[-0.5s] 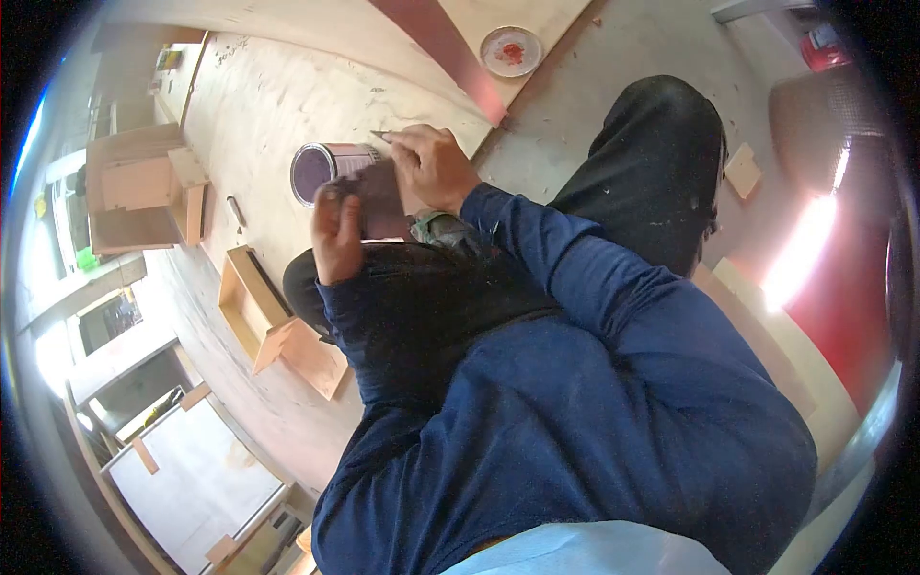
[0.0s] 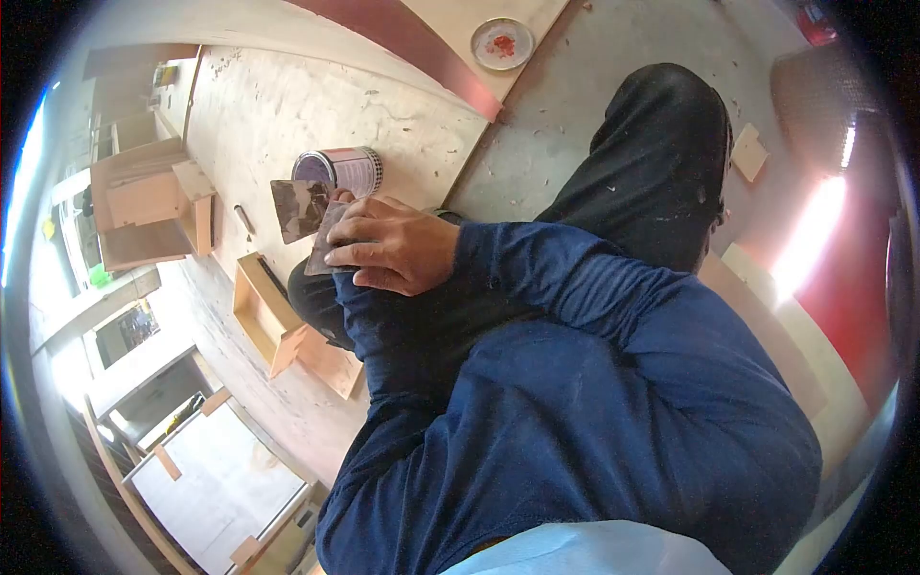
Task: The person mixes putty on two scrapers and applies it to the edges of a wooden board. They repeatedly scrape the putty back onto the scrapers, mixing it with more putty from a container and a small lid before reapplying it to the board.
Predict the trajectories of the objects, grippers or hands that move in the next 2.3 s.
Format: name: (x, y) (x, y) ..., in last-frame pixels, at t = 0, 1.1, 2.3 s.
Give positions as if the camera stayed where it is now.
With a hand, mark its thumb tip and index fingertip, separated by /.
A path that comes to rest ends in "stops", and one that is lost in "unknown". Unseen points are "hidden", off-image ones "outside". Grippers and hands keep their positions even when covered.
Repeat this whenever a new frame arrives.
dark putty-stained metal scraper: (298, 208) (344, 171) (336, 181)
gray metal scraper: (326, 239) (325, 252) (389, 171)
left hand: (307, 213)/(319, 194) (347, 225)/(362, 203) (339, 184)/(329, 173)
right hand: (359, 279)/(334, 262) (360, 268)/(333, 262) (382, 151)/(380, 154)

